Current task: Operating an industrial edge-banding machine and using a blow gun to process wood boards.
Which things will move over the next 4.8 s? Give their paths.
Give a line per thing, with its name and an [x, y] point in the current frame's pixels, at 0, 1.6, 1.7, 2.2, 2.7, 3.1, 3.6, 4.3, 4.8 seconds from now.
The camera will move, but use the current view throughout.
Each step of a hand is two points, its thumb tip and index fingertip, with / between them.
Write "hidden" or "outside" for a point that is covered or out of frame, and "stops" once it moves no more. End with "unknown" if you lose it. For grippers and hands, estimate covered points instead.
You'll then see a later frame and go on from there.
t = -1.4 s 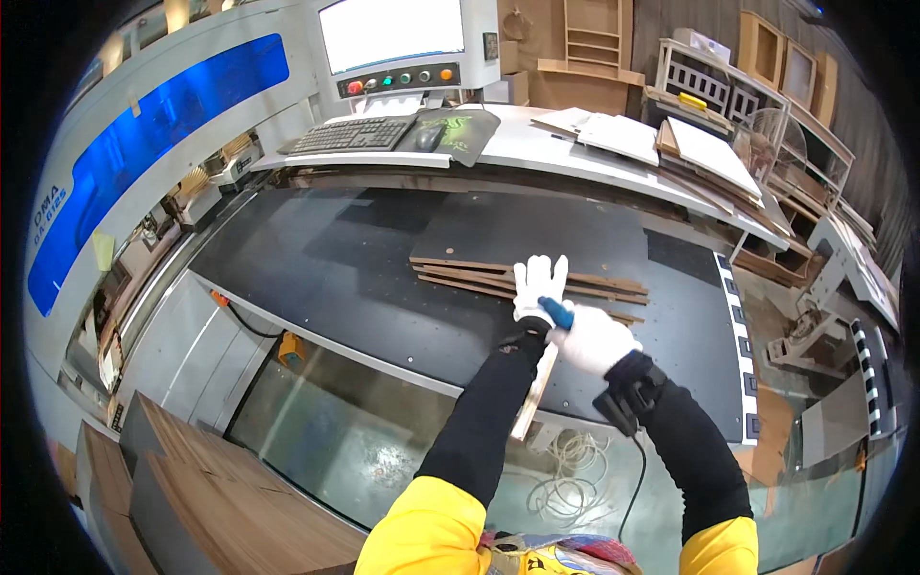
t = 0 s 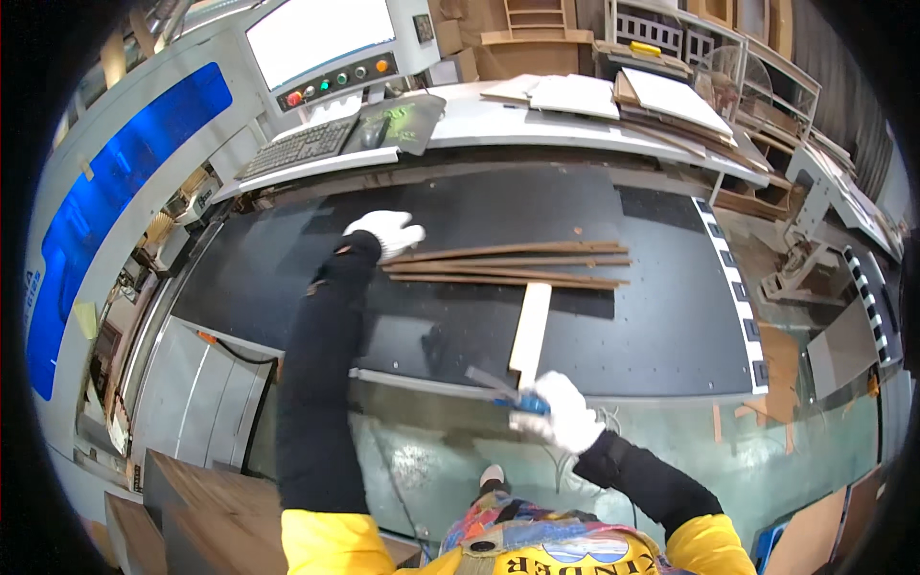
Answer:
stack of black drilled boards: [506, 230] [528, 296] [529, 294] [532, 229] [525, 249] [518, 251] [521, 258] [460, 245] [451, 254]
left hand: [420, 231]/[404, 223] [421, 266]/[424, 297] [425, 265]/[428, 294] [410, 272]/[400, 241] [408, 292]/[395, 255] [403, 292]/[398, 269] [404, 293]/[401, 276] [330, 280]/[329, 264] [327, 280]/[327, 261]
right hand: [520, 421]/[526, 395] [667, 324]/[675, 318] [672, 329]/[682, 318] [671, 300]/[691, 256] [691, 281]/[690, 277] [680, 298]/[689, 266] [676, 303]/[687, 279] [582, 271]/[605, 244] [604, 288]/[613, 260]

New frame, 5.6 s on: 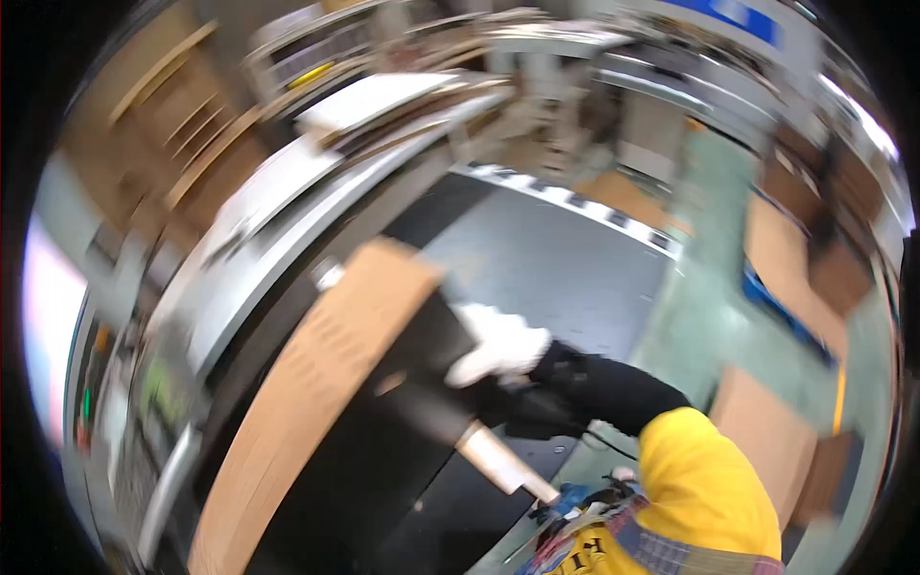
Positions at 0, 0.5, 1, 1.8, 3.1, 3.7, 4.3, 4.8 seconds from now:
stack of black drilled boards: [345, 446] [353, 183] [794, 333] [793, 458] [817, 488] [811, 489] [815, 485] [820, 481]
left hand: [255, 531]/[241, 518] [177, 433]/[153, 396] unknown
right hand: [452, 383]/[427, 322] [695, 236]/[646, 163] [858, 420]/[831, 414] [829, 523]/[812, 525] [832, 538]/[817, 544] [825, 542]/[811, 546] [829, 537]/[817, 541] [834, 533]/[826, 538]

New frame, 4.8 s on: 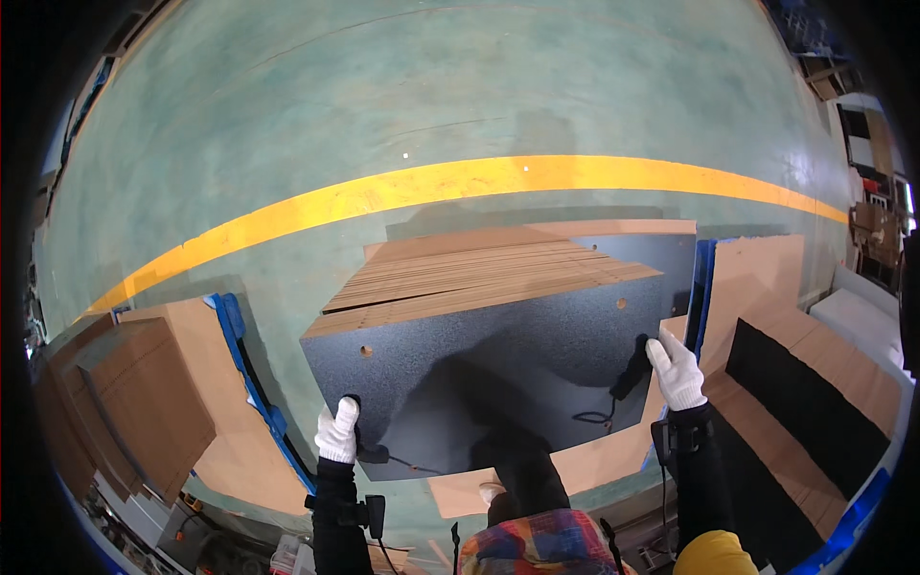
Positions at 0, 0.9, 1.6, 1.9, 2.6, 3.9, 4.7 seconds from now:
stack of black drilled boards: [492, 377] [490, 377] [500, 367] [507, 360] [493, 349] [482, 362] [481, 355]
left hand: [349, 395]/[344, 398] [348, 395]/[340, 399] [351, 400]/[337, 385] [371, 391]/[359, 378] [353, 460]/[391, 425] unknown
right hand: [648, 342]/[649, 341] [636, 345]/[637, 345] [640, 342]/[647, 345] [645, 343]/[641, 345] [407, 357]/[385, 264] [668, 415]/[647, 415] [632, 408]/[592, 397]

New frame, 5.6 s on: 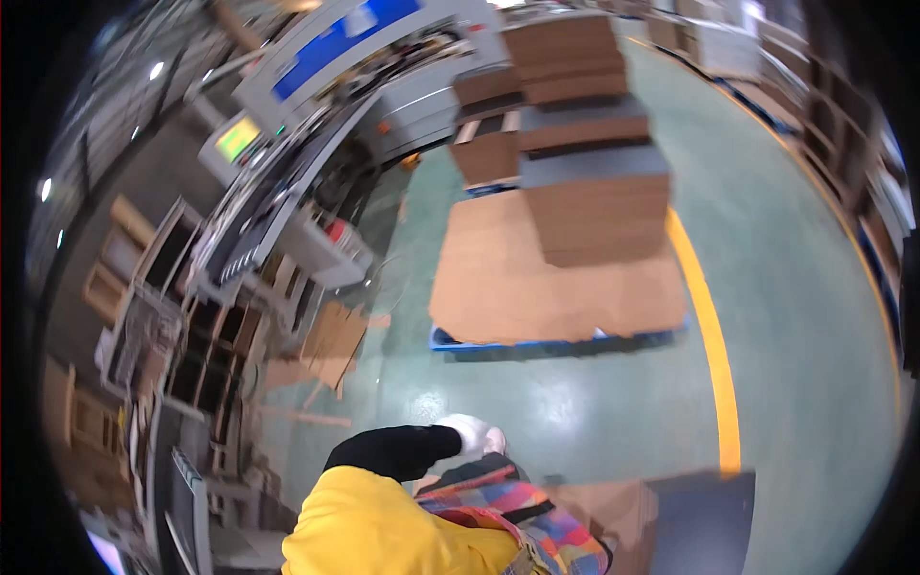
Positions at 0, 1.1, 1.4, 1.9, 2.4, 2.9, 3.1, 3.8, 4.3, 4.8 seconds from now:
black board with drilled holes: hidden hidden [322, 131] [322, 131] [322, 131] [322, 131] [322, 131] [330, 130] [335, 137] [316, 152]
left hand: [492, 451]/[479, 449] [313, 272]/[321, 276] [320, 229]/[328, 232] [356, 153]/[362, 155] [293, 134]/[291, 136] [299, 103]/[298, 102] [321, 129]/[320, 129] [330, 134]/[329, 133] [335, 142]/[330, 147] [309, 148]/[313, 155]
right hand: outside [358, 249]/[372, 251] [341, 220]/[352, 222] [423, 177]/[430, 183] [404, 108]/[410, 110] [345, 56]/[346, 56] [332, 110]/[332, 111] [348, 110]/[348, 110] [351, 117]/[346, 116] [337, 129]/[336, 131]

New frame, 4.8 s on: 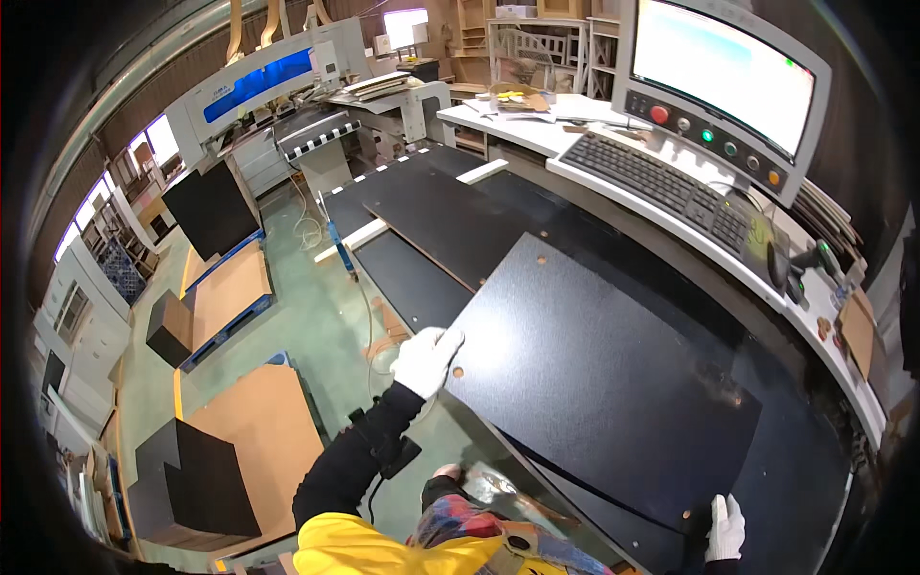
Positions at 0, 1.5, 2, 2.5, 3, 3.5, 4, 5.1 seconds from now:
black board with drilled holes: [604, 385] hidden hidden hidden hidden [478, 221] stops
plain black board: outside outside outside outside outside outside outside [835, 487]
left hand: [463, 333]/[453, 342] [461, 188]/[465, 174] [453, 554]/[473, 564] outside outside outside outside/[654, 558] [801, 475]/[806, 455]
right hand: [718, 505]/[732, 498] [506, 325]/[529, 328] outside outside outside outside outside [827, 518]/[815, 535]

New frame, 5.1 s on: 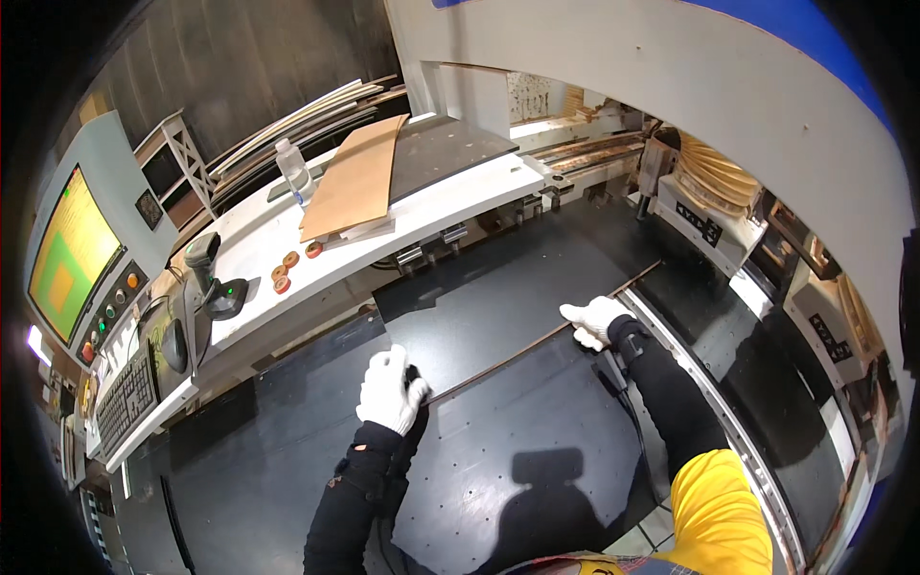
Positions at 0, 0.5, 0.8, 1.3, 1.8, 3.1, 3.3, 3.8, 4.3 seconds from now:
plain black board: [510, 305] [512, 300] [518, 291] [521, 289] [519, 289] hidden hidden hidden hidden
left hand: [429, 387]/[410, 367] [441, 395]/[433, 376] [465, 379]/[457, 364] [468, 368]/[462, 356] [471, 367]/[463, 356] outside outside outside unknown
right hand: [565, 311]/[578, 334] [538, 327]/[541, 339] [555, 325]/[559, 326] [570, 302]/[569, 319] [571, 304]/[569, 319] outside outside unknown

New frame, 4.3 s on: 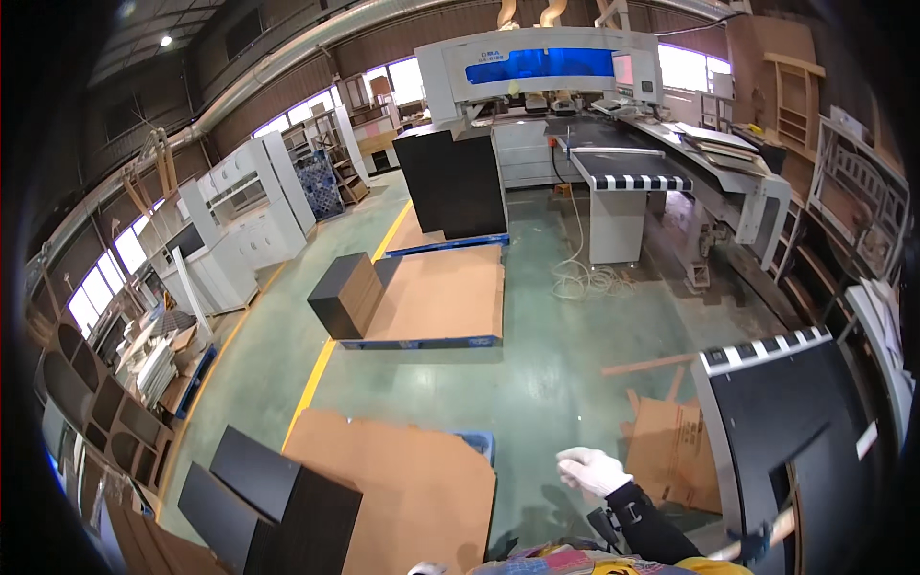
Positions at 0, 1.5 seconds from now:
left hand: [454, 557]/[450, 558] [511, 186]/[510, 192]
right hand: [563, 465]/[560, 460] [533, 151]/[531, 154]

